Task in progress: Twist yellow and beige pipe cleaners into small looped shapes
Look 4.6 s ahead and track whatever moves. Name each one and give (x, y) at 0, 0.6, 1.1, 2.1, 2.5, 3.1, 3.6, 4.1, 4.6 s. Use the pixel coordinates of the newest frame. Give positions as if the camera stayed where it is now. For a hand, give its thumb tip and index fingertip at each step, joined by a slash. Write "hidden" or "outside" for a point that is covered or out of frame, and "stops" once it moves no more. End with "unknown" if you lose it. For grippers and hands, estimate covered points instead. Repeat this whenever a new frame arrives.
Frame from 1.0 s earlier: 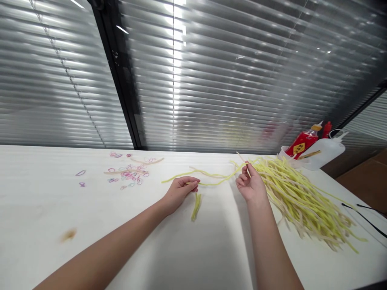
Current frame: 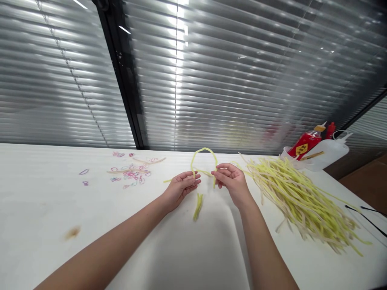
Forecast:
yellow pipe cleaner: (204, 149) (199, 152) (199, 153) (203, 171) (203, 172) (201, 171) (203, 172) (204, 179) (207, 183)
left hand: (196, 178)/(196, 174) (199, 184)/(201, 184) (200, 185)/(204, 183) (200, 191)/(199, 198) (200, 191)/(205, 194) (203, 185)/(199, 200) (205, 189)/(200, 204) (205, 190)/(200, 205) (206, 193)/(203, 205)
right hand: (215, 173)/(218, 168) (201, 177)/(202, 171) (200, 177)/(201, 172) (202, 177)/(200, 172) (201, 179)/(202, 179) (199, 177)/(199, 176) (200, 176)/(204, 185) (203, 172)/(206, 186) (208, 170)/(210, 184)

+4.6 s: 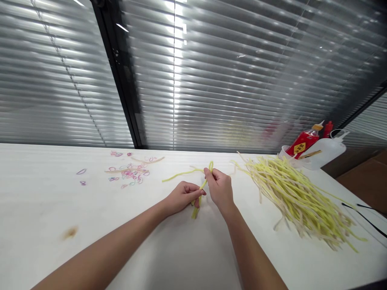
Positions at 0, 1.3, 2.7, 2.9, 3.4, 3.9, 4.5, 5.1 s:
yellow pipe cleaner: (205, 182) (208, 184) (192, 169) (192, 169) (190, 172) (190, 172) (190, 174) (195, 182)
left hand: (205, 192)/(201, 204) (205, 195)/(201, 206) (192, 173)/(198, 176) (192, 174)/(196, 176) (191, 173)/(196, 174) (193, 176)/(198, 174) (195, 177)/(199, 175) (199, 188)/(204, 187)
right hand: (207, 169)/(209, 183) (215, 165)/(213, 178) (200, 180)/(197, 177) (198, 183)/(196, 178) (196, 180)/(193, 179) (195, 182)/(191, 185) (197, 181)/(193, 182) (198, 177)/(196, 177)

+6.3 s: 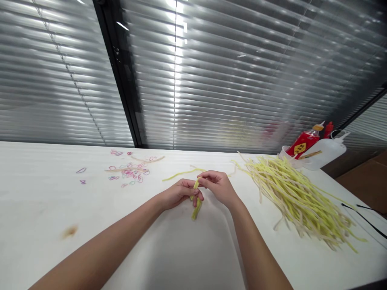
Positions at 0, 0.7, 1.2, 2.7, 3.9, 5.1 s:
yellow pipe cleaner: (195, 187) (196, 189) (197, 189) (194, 192) (203, 181) (203, 176)
left hand: (200, 193)/(201, 197) (200, 192)/(203, 195) (201, 189)/(204, 195) (197, 190)/(197, 200) (200, 184)/(199, 200) (198, 180)/(194, 195)
right hand: (200, 179)/(197, 179) (199, 183)/(199, 186) (200, 181)/(200, 186) (197, 187)/(198, 188) (205, 171)/(207, 175) (198, 178)/(197, 179)

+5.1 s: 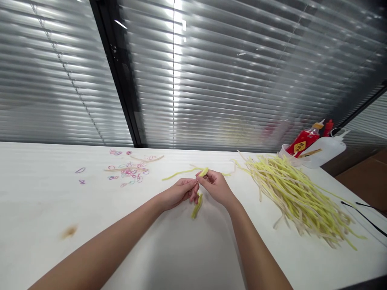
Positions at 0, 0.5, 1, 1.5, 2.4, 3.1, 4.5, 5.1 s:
yellow pipe cleaner: (203, 175) (204, 175) (204, 174) (204, 175) (203, 174) (203, 174) (212, 186) (203, 191)
folded yellow pipe cleaner: (197, 207) (197, 207) (197, 207) (197, 207) (197, 207) (197, 207) (204, 202) (193, 188)
left hand: (198, 179)/(194, 194) (199, 181)/(195, 196) (198, 180)/(194, 195) (199, 180)/(196, 195) (197, 182)/(192, 196) (199, 181)/(195, 195) (201, 203)/(198, 198) (194, 188)/(191, 187)
right hand: (198, 177)/(196, 179) (198, 178)/(200, 181) (198, 177)/(199, 181) (198, 176)/(204, 183) (199, 176)/(200, 181) (199, 176)/(206, 184) (214, 181)/(218, 188) (204, 188)/(209, 197)

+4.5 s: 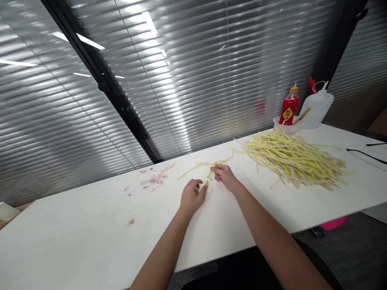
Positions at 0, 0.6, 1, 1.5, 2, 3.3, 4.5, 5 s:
yellow pipe cleaner: (210, 172) (204, 177) (200, 176) (201, 175) (200, 179) hidden hidden hidden
folded yellow pipe cleaner: (206, 184) (195, 177) (197, 181) (198, 181) (197, 184) hidden hidden hidden
yellow pipe cleaner: (200, 164) (200, 164) (200, 164) (200, 164) (200, 164) (200, 164) (200, 155) (204, 152)
left hand: (205, 186)/(204, 184) (197, 177)/(197, 178) (199, 178)/(201, 175) (199, 181)/(204, 178) (202, 185)/(204, 186) (92, 187)/(91, 190) (179, 173)/(182, 172) (182, 174)/(183, 173)
right hand: (210, 168)/(216, 173) (203, 175)/(210, 181) (198, 178)/(203, 180) (200, 176)/(202, 174) (198, 180)/(201, 180) (207, 167)/(207, 164) (220, 157)/(219, 158) (226, 152)/(226, 152)

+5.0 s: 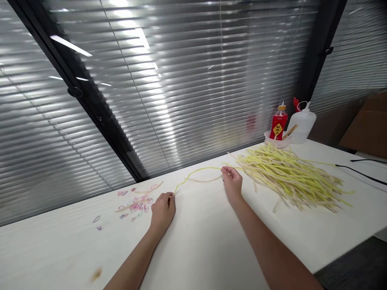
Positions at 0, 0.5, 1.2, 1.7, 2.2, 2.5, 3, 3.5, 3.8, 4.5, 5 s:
yellow pipe cleaner: (199, 169) (195, 165) (184, 165) (192, 171) stops
beige pipe cleaner: (210, 180) (210, 180) (210, 180) (217, 170) (201, 184) (201, 184) (196, 174) (198, 174) (192, 174) (191, 164) (197, 167)
left hand: (173, 196)/(174, 195) (174, 195)/(175, 195) (168, 193)/(168, 190) (177, 197)/(180, 197) (173, 194)/(176, 196) (171, 196)/(174, 203) (166, 195)/(170, 197) (167, 195)/(171, 195) (164, 195)/(169, 194) (162, 192)/(166, 190) (167, 193)/(168, 192)
right hand: (223, 169)/(222, 168) (219, 170)/(218, 169) (209, 183)/(203, 173) (217, 173)/(216, 166) (203, 183)/(197, 180) (204, 184)/(198, 186) (222, 169)/(223, 165) (220, 171)/(218, 174) (213, 178)/(212, 183) (221, 166)/(222, 168) (230, 164)/(230, 163)

